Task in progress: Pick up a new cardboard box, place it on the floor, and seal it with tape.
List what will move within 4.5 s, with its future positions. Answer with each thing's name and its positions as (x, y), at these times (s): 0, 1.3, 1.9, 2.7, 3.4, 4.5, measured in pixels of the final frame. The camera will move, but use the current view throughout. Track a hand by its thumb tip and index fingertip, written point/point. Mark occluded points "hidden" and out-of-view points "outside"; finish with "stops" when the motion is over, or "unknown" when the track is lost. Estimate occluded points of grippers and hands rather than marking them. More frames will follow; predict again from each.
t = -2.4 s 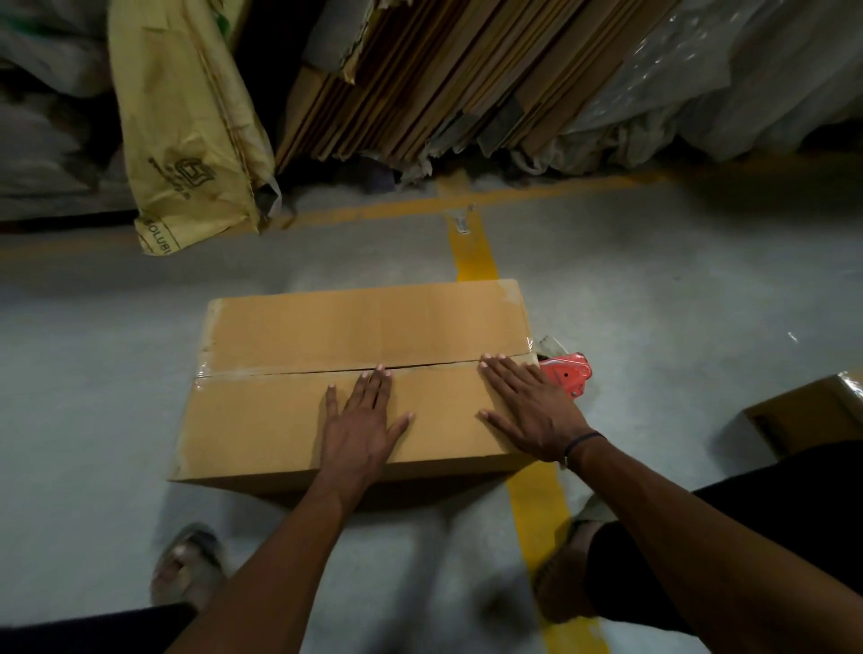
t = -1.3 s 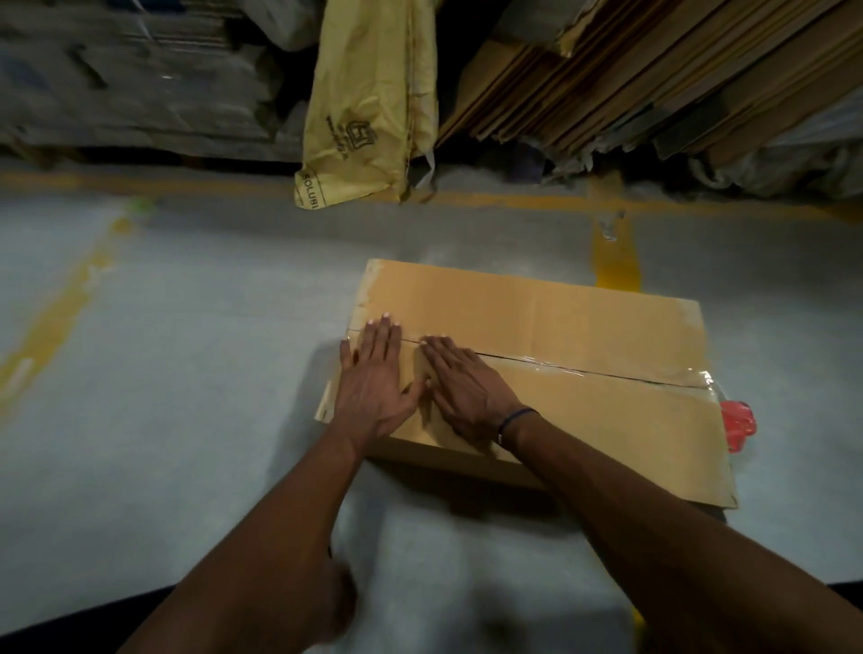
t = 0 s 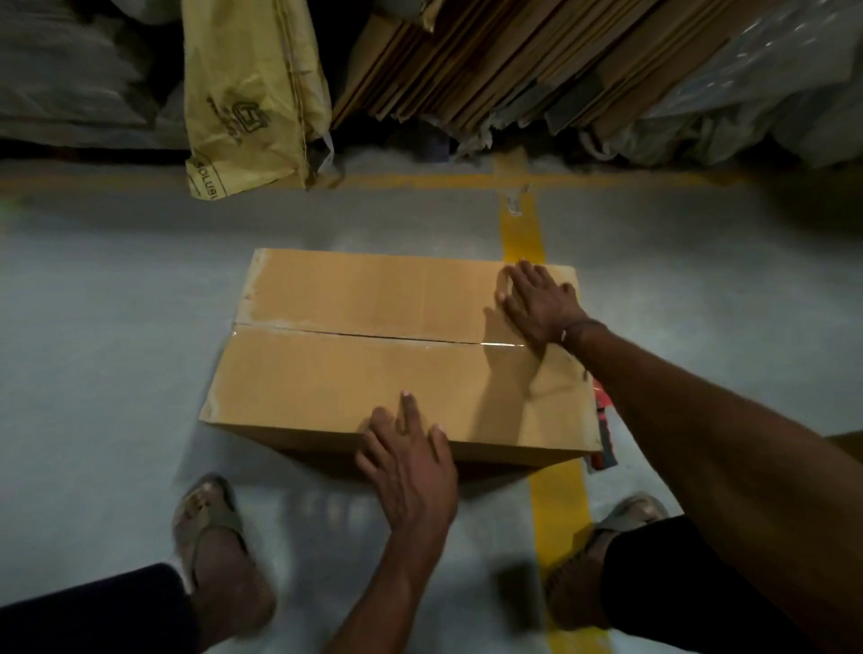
long brown cardboard box: (402, 353) (461, 317) stops
red tape dispenser with clear tape roll: (601, 411) (601, 411) (607, 388) (677, 296) (559, 359) (520, 385)
left hand: (442, 431)/(410, 402) (419, 421)/(393, 370) (575, 403)/(579, 372) (554, 367)/(556, 339) (471, 429)/(494, 398) (408, 409)/(422, 417)
right hand: (502, 294)/(512, 268) (550, 397)/(570, 355) (629, 390)/(630, 418) (752, 293)/(676, 350) (680, 308)/(616, 425) (652, 334)/(586, 429)

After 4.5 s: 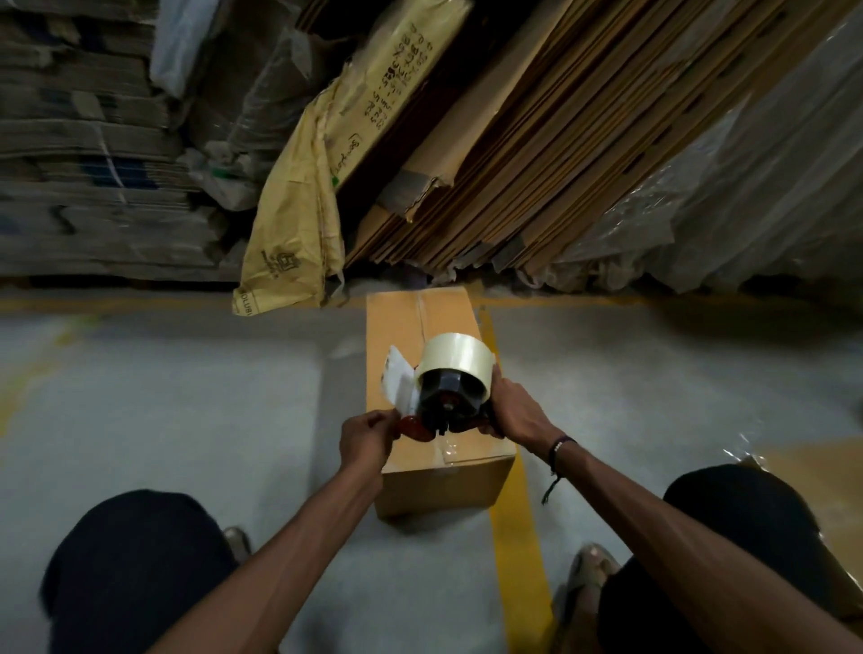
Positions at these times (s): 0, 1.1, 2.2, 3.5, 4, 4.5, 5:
red tape dispenser with clear tape roll: (448, 391) (466, 443) (486, 449) (544, 440) (549, 439) (550, 460) (535, 471)
left hand: (395, 420)/(402, 421) (355, 466)/(359, 483) (393, 461)/(369, 463) (527, 409)/(510, 435) (544, 413)/(499, 432) (503, 447)/(502, 434) (502, 449)/(501, 437)
right hand: (491, 358)/(481, 413) (496, 437)/(502, 401) (504, 432)/(517, 408) (557, 411)/(572, 443) (576, 418)/(588, 458) (548, 495)/(557, 503) (533, 506)/(539, 507)

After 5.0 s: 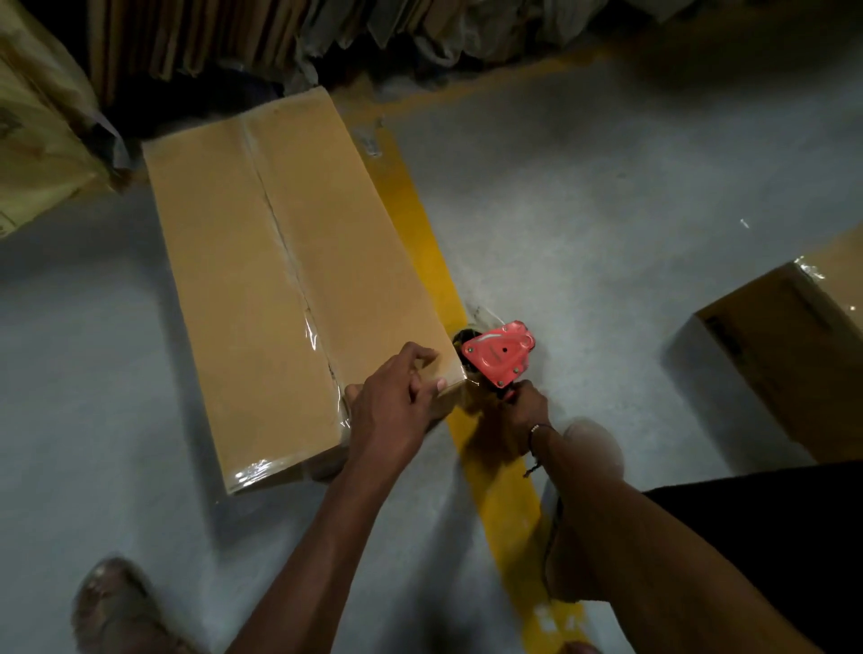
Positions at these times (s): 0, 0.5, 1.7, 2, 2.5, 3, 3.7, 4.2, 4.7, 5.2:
left hand: (438, 376)/(434, 358) (444, 382)/(438, 362) (350, 453)/(365, 408) (375, 434)/(375, 391) (261, 488)/(262, 423) (237, 494)/(264, 426) (215, 466)/(267, 422) (283, 430)/(234, 451) (328, 412)/(206, 435) (339, 396)/(207, 437)
right hand: (501, 403)/(509, 402) (459, 357)/(459, 379) (418, 408)/(385, 386) (416, 414)/(376, 379) (454, 381)/(415, 376) (466, 377)/(400, 370) (445, 360)/(389, 367) (388, 363)/(449, 352) (348, 407)/(428, 319) (333, 406)/(435, 331)

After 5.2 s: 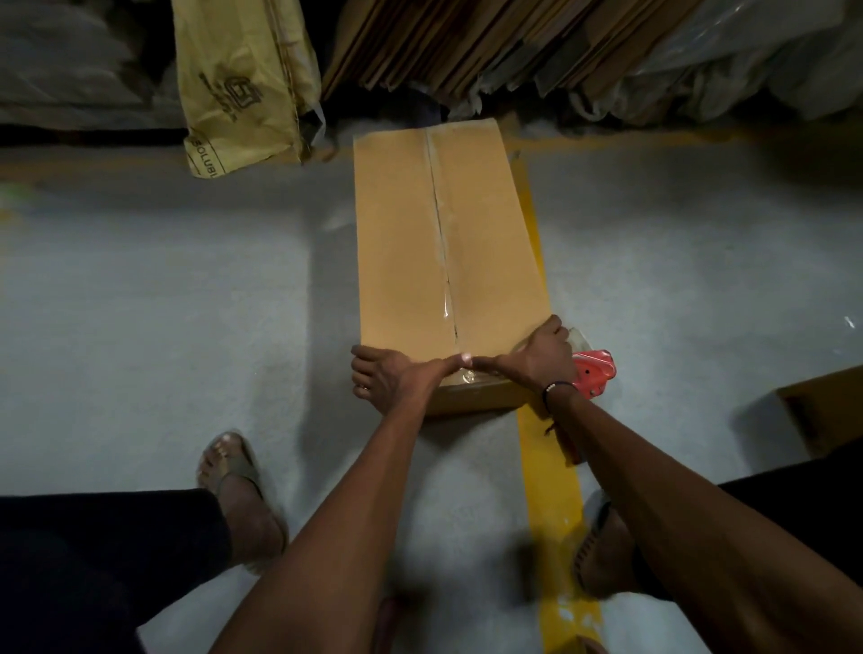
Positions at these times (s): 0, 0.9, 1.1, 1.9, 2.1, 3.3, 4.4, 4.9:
long brown cardboard box: (449, 263) (449, 263) (449, 263) (451, 263) (435, 280) (410, 346) (410, 304) (443, 327)
left hand: (468, 348)/(357, 353) (437, 301)/(358, 296) (451, 276)/(356, 280) (431, 268)/(359, 265) (409, 284)/(343, 287) (257, 351)/(195, 340) (364, 406)/(288, 404) (379, 435)/(352, 424)
right hand: (467, 352)/(545, 326) (466, 303)/(544, 293) (457, 278)/(542, 277) (458, 262)/(535, 265) (447, 278)/(519, 264) (457, 459)/(417, 403) (392, 398)/(459, 388) (448, 438)/(464, 419)

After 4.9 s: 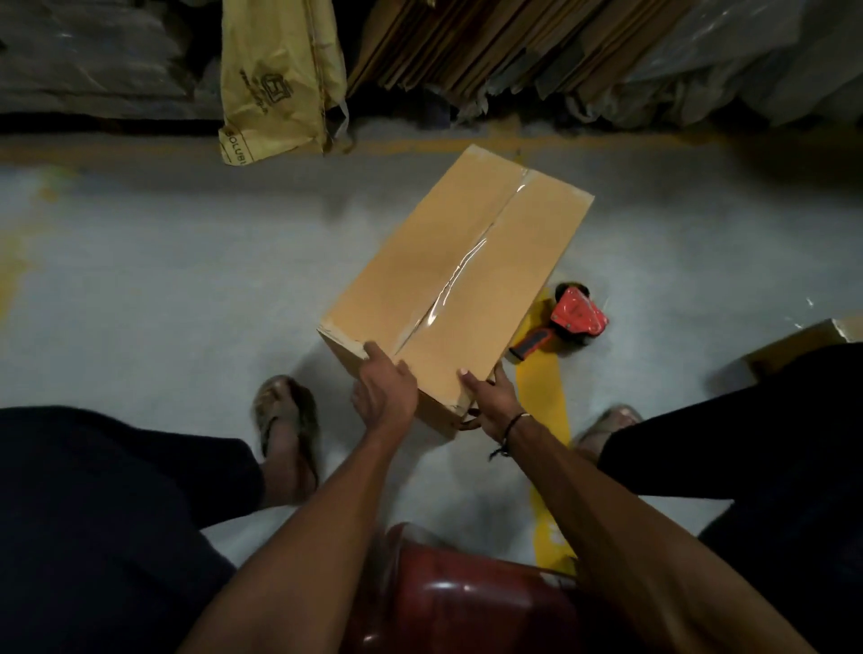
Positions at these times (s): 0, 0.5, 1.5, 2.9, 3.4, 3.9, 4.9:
long brown cardboard box: (456, 286) (460, 247) stops
red tape dispenser with clear tape roll: (573, 317) (573, 317) (578, 313) (517, 237) (492, 232) (472, 254) (474, 308)
left hand: (404, 363)/(382, 354) (413, 329)/(400, 311) (536, 312)/(536, 294) (417, 265)/(446, 300) (393, 288)/(431, 300) (400, 304)/(403, 299) (357, 315)/(359, 329)
right hand: (460, 372)/(473, 361) (520, 318)/(537, 313) (533, 324)/(535, 340) (563, 251)/(557, 316) (539, 245)/(528, 312) (518, 244)/(518, 323) (512, 295)/(538, 355)

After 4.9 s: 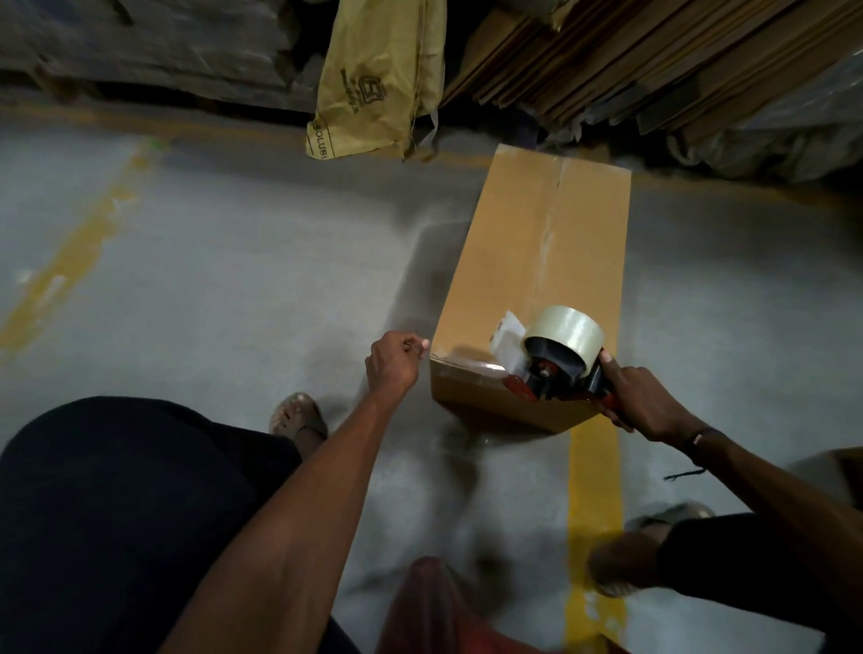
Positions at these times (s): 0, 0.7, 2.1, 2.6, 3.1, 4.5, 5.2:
red tape dispenser with clear tape roll: (556, 357) (548, 362) (634, 390) (648, 397) (650, 396) (641, 397) (641, 397)
left hand: (426, 339)/(425, 354) (408, 345)/(411, 347) (583, 390)/(577, 377) (671, 353)/(605, 366) (686, 383)/(597, 372) (601, 390)/(592, 368) (560, 366)/(562, 365)
right hand: (604, 354)/(622, 423) (590, 364)/(594, 401) (692, 378)/(706, 425) (697, 383)/(708, 420) (705, 386)/(715, 427) (631, 385)/(607, 399) (629, 391)/(626, 385)

